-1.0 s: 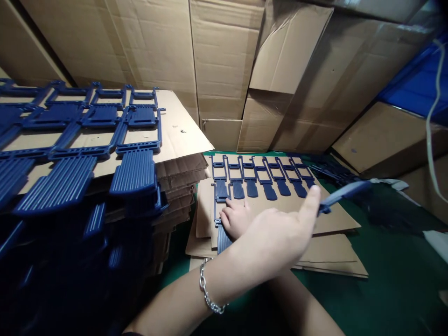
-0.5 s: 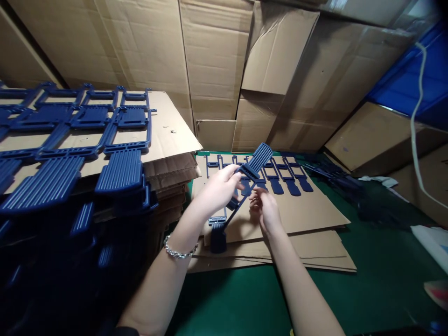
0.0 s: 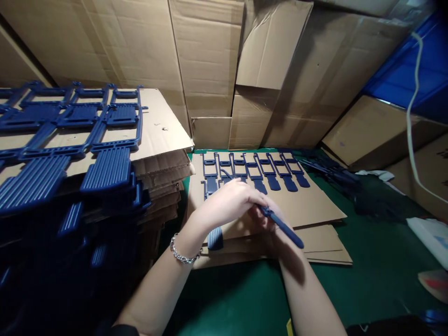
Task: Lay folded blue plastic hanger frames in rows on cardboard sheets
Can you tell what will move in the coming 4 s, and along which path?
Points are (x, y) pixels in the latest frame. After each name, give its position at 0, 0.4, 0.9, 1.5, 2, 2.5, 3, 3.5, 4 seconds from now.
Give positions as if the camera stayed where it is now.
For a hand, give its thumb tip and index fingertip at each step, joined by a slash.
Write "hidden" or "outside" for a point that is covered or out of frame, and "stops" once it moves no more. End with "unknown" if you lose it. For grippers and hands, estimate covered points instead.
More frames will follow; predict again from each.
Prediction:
folded blue plastic hanger frame: (270, 215) (242, 212) (233, 215) stops
folded blue plastic hanger frame: hidden hidden hidden hidden hidden (335, 164) (277, 158) (248, 175) (264, 188)
folded blue plastic hanger frame: hidden hidden hidden hidden hidden (347, 178) (293, 190) (268, 219) (220, 153)
left hand: (255, 198)/(267, 207) (221, 204)/(220, 181) (219, 212)/(221, 185) (219, 210)/(222, 187) (218, 209)/(220, 186) (218, 209)/(219, 186) (240, 188)/(256, 161) (259, 196)/(271, 194) (234, 159)/(237, 157)

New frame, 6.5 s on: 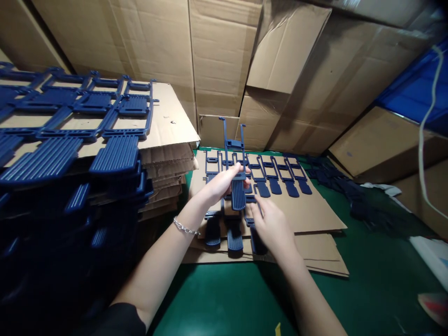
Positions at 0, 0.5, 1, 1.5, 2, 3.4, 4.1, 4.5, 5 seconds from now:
folded blue plastic hanger frame: (236, 166) (277, 186) (284, 217) (272, 217) (273, 214) (275, 218) stops
left hand: (241, 162)/(250, 172) (279, 203)/(271, 190) (239, 182)/(237, 176) (240, 185)/(240, 180) (239, 186)/(238, 182) (241, 188)/(241, 186) stops
right hand: (254, 206)/(254, 196) (266, 200)/(268, 183) (284, 220)/(291, 206) (278, 220)/(279, 211) (279, 214)/(279, 207) (362, 218)/(357, 204) (354, 199)/(352, 198) unknown

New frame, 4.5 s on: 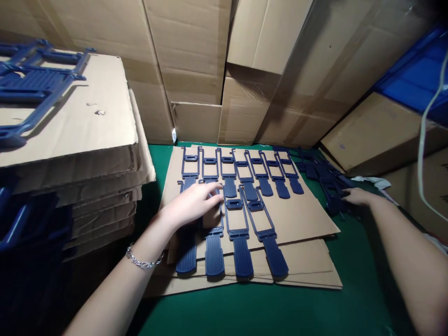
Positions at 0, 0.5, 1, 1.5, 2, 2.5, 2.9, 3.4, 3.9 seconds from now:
folded blue plastic hanger frame: hidden hidden hidden (334, 204) (293, 279) (277, 255) (268, 242) (304, 254) (291, 225)
folded blue plastic hanger frame: hidden hidden hidden (303, 168) (260, 230) (217, 196) (211, 205) (222, 200) (194, 190)
folded blue plastic hanger frame: hidden hidden hidden (292, 166) (248, 233) (205, 211) (198, 223) (208, 215) (183, 212)
left hand: (224, 195)/(225, 190) (225, 197)/(226, 192) (226, 198)/(229, 190) (241, 210)/(253, 185) (232, 222)/(248, 219) (234, 199)/(245, 213) (242, 199)/(227, 222) (246, 201)/(257, 203) (221, 180)/(243, 185)

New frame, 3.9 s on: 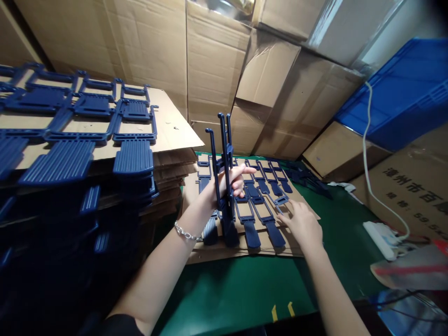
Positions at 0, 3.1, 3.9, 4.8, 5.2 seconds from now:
folded blue plastic hanger frame: (229, 173) (242, 176) (251, 186) (241, 181) (242, 181)
folded blue plastic hanger frame: (221, 187) (230, 171) (243, 185) (234, 187) (234, 187)
left hand: (248, 164)/(258, 171) (239, 172)/(242, 171) (260, 182)/(258, 186) (250, 173)/(254, 175) (249, 173)/(253, 176)
right hand: (281, 212)/(288, 202) (266, 219)/(271, 202) (277, 218)/(288, 205) (281, 220)/(285, 211) (280, 220)/(285, 212)

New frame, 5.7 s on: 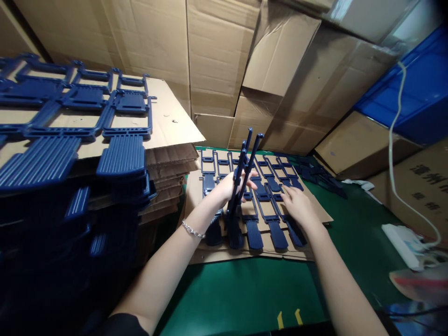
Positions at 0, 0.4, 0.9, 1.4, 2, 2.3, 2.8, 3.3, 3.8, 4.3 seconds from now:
folded blue plastic hanger frame: (245, 181) (244, 180) (244, 189) (301, 190) (306, 216) (304, 213) (314, 213) (308, 215) (303, 214) (304, 219)
folded blue plastic hanger frame: (237, 187) (235, 185) (233, 194) (245, 206) (238, 202) (238, 202) (238, 202) (239, 202) (248, 211) (271, 215)
left hand: (255, 171)/(259, 173) (254, 169)/(260, 176) (254, 168)/(265, 175) (263, 172)/(262, 171) (259, 171)/(270, 181) (262, 174)/(271, 186) (261, 175)/(270, 187) (265, 178)/(271, 187) (269, 184)/(281, 197) (280, 190)/(283, 200)
right hand: (282, 194)/(282, 188) (271, 188)/(271, 183) (250, 207)/(251, 211) (301, 211)/(298, 211) (313, 228)/(316, 220) (312, 223)/(314, 217) (323, 225)/(320, 221) (317, 226)/(318, 220) (313, 221)/(315, 221) (278, 231)/(283, 208)

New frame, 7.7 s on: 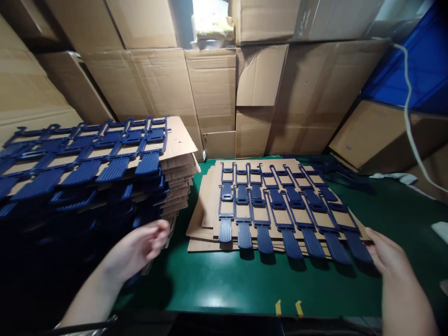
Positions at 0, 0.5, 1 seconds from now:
left hand: (159, 227)/(172, 226) (213, 208)/(215, 206) (225, 205)/(227, 202)

